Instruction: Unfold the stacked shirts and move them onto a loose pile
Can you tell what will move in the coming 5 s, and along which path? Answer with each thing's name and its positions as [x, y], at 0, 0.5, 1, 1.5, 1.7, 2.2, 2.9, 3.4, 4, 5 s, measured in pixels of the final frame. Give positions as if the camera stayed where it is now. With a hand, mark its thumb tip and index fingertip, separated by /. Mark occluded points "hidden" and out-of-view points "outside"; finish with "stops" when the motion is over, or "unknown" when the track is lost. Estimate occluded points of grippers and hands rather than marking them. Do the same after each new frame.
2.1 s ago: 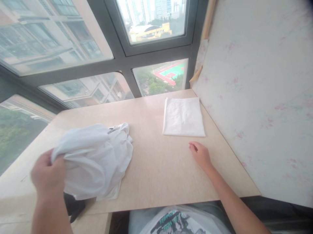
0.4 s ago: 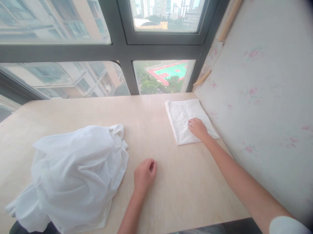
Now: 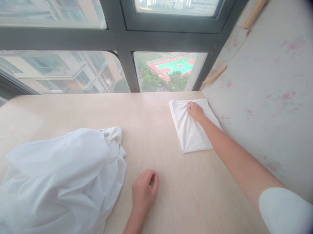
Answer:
cream-white trousers: [194, 127] [193, 127] [198, 128] [211, 164] [220, 178] [202, 185] [205, 182] [200, 179] [219, 189] [217, 187]
left hand: [156, 175]/[156, 179] [156, 176]/[156, 180] [156, 174]/[155, 177] [155, 175]/[155, 177] [156, 176]/[155, 177] [156, 175]/[156, 176] [192, 173]/[191, 178] [143, 180]/[142, 178] [190, 213]/[185, 200] [180, 189]/[169, 200]
right hand: [189, 108]/[189, 104] [190, 105]/[190, 103] [214, 144]/[221, 149] [218, 232]/outside outside [221, 199]/[215, 201] [216, 175]/[208, 168] [252, 184]/[245, 175] [185, 190]/[180, 184] [189, 196]/[184, 192]

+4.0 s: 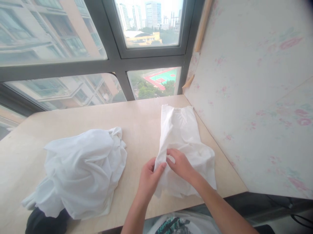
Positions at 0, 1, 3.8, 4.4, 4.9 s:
cream-white trousers: [184, 148] [183, 148] [140, 119] [99, 145] [86, 153]
left hand: [165, 163]/[166, 162] [161, 153]/[156, 164] [163, 149]/[158, 145] unknown

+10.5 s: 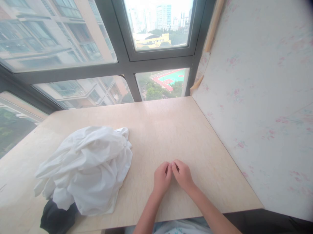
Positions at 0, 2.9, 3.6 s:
cream-white trousers: [82, 153] [176, 174] [174, 175]
left hand: [170, 165]/[170, 172] [142, 162]/[146, 158] [142, 156]/[143, 156]
right hand: [173, 164]/[174, 171] [184, 136]/[181, 136] [205, 133]/[200, 128]

